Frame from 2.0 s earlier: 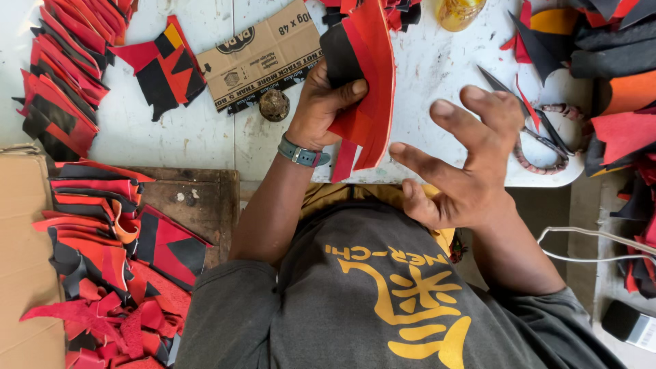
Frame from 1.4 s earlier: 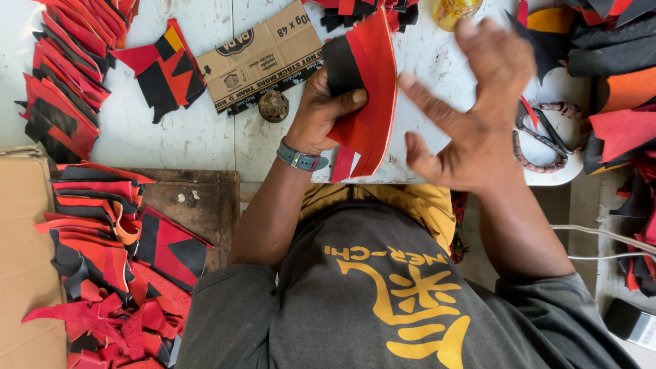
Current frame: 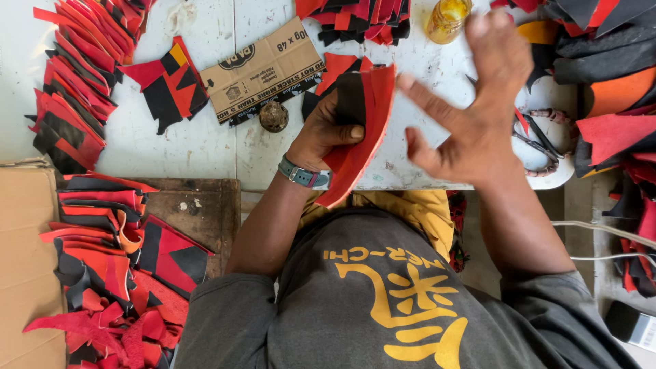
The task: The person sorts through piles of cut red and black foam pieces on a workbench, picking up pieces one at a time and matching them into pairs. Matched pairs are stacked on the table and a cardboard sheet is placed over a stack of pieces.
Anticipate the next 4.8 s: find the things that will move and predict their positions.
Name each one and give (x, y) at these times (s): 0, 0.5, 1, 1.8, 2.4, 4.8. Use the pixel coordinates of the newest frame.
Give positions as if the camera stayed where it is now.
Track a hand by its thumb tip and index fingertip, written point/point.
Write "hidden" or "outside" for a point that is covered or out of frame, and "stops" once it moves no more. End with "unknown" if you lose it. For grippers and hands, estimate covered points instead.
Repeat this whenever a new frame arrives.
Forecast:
red and black patchwork piece with orange flap: (363, 125) (365, 120) (364, 116) (361, 99) (434, 154) (445, 122)
left hand: (363, 134)/(370, 102) (360, 126)/(368, 92) (361, 125)/(366, 89) (361, 110)/(357, 78) (473, 128)/(462, 130) unknown
right hand: (410, 137)/(410, 89) (406, 135)/(398, 89) (412, 136)/(410, 95) (418, 148)/(410, 117) (563, 124)/(569, 69) unknown

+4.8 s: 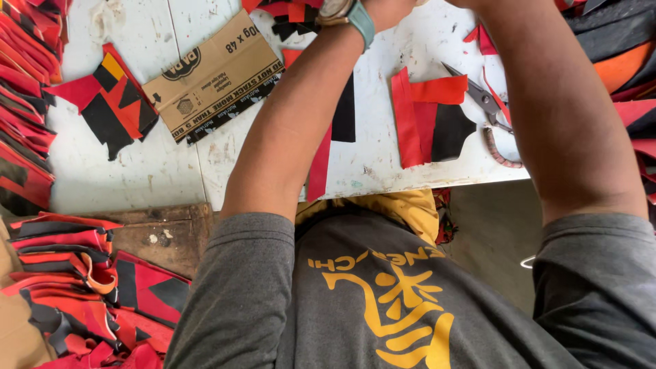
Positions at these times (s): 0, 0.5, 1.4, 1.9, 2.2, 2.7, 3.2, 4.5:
red and black patchwork piece with orange flap: (430, 118) (430, 118) (430, 118) (430, 118) (430, 118) (430, 118) (430, 118) (457, 114)
long red strip: (322, 154) (322, 154) (322, 154) (329, 137) (339, 126) (286, 124) (274, 105) (350, 117)

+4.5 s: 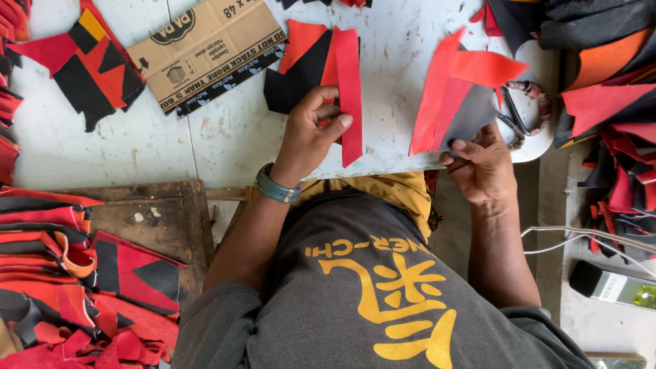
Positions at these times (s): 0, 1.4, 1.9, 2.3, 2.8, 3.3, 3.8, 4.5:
red and black patchwork piece with orange flap: (458, 97) (445, 70) (432, 98) (427, 97) (426, 94) stops
long red strip: (350, 96) (375, 63) (372, 94) (365, 91) (369, 92) (380, 94) stops
left hand: (352, 118)/(347, 92) (376, 97)/(372, 60) (380, 118)/(363, 74) (373, 117)/(373, 86) (372, 159)/(372, 129) (376, 163)/(377, 135) (379, 165)/(378, 136) (383, 159)/(382, 126)
right hand: (457, 145)/(473, 103) (451, 120)/(460, 106) (431, 143)/(482, 95) (435, 141)/(482, 99) (405, 150)/(428, 105) (402, 150)/(423, 103) (397, 148)/(418, 103) (397, 145)/(412, 105)

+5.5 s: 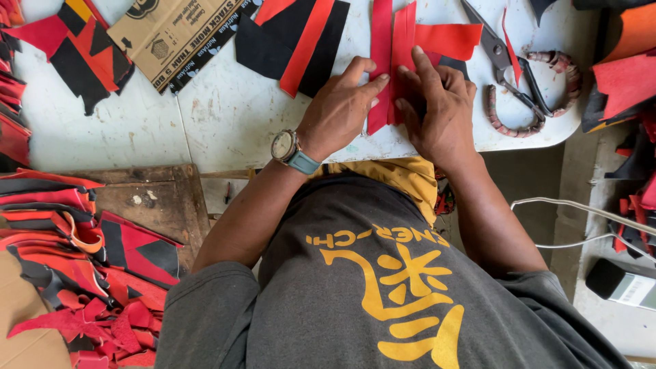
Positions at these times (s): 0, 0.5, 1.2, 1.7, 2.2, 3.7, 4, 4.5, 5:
red and black patchwork piece with orange flap: (428, 56) (432, 55) (435, 52) (441, 49) (423, 57) (438, 62) (438, 55) (425, 59) (439, 62)
long red strip: (380, 62) (383, 63) (385, 65) (385, 71) (388, 64) (396, 56) (392, 51) (395, 63) (393, 61)
left hand: (369, 99)/(384, 75) (379, 108)/(387, 77) (380, 95)/(387, 68) (384, 73)/(386, 38) (387, 69)/(388, 30) (385, 34)/(409, 6) (409, 117)/(404, 78) (386, 55)/(409, 24) (389, 72)/(401, 31)
right hand: (401, 106)/(419, 49) (403, 101)/(422, 41) (410, 69)/(403, 22) (395, 58)/(389, 1) (434, 67)/outside (414, 162)/(418, 100) (420, 142)/(439, 81) (431, 98)/(451, 12) (407, 146)/(420, 84)

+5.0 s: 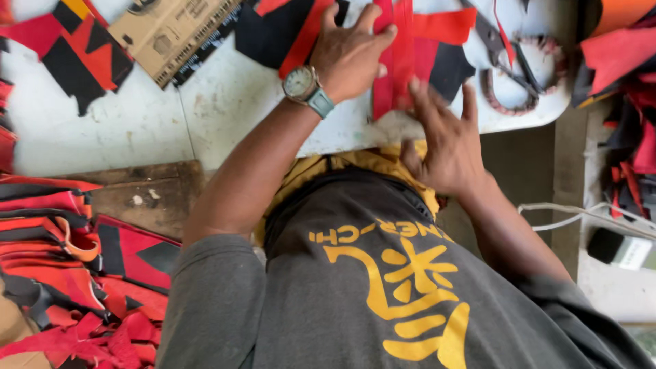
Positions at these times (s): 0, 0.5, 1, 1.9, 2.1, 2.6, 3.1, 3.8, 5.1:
red and black patchwork piece with orange flap: (430, 55) (426, 44) (426, 48) (417, 42) (412, 49) outside outside outside (419, 32)
long red strip: (383, 59) (379, 52) (387, 44) (383, 35) (383, 36) outside outside outside (370, 40)
left hand: (380, 70)/(390, 31) (381, 36)/outside (397, 13)/(402, 3) outside outside/(390, 8) outside (421, 37)/(417, 0) (416, 25)/outside (363, 34)/outside
right hand: (404, 138)/(413, 77) (416, 61)/outside (427, 28)/outside (422, 3)/outside outside (474, 42)/(436, 18) (446, 32)/outside (434, 33)/outside (471, 63)/(556, 1)

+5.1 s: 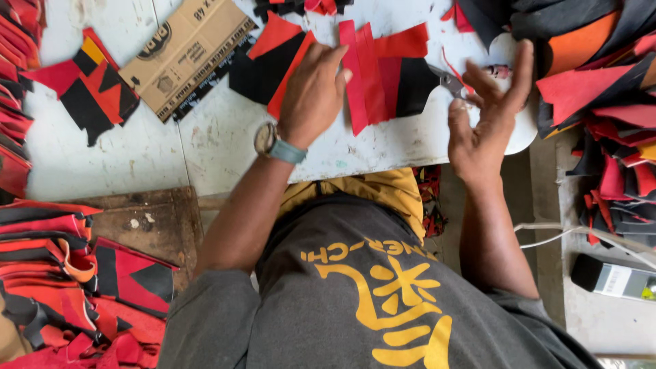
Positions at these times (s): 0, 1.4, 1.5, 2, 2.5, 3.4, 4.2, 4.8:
red and black patchwork piece with orange flap: (395, 74) (395, 74) (395, 74) (388, 73) (375, 69) stops
long red strip: (353, 78) (353, 78) (353, 78) (352, 81) (344, 77) (335, 80) stops
black patchwork piece with orange stripe: (271, 66) (271, 66) (271, 66) (281, 81) (284, 85) (293, 87) stops
left hand: (351, 73)/(344, 42) (361, 91)/(367, 65) (359, 81)/(366, 52) (327, 127)/(310, 78) (319, 139)/(311, 98) (317, 146)/(317, 111) (175, 89)/(107, 69) (168, 84)/(91, 66)
right hand: (449, 98)/(520, 46) (379, 185)/(378, 170) (388, 156)/(388, 129) (362, 105)/(372, 50) (366, 97)/(377, 47) (425, 121)/(449, 76) (439, 97)/(469, 64) (410, 118)/(448, 60)

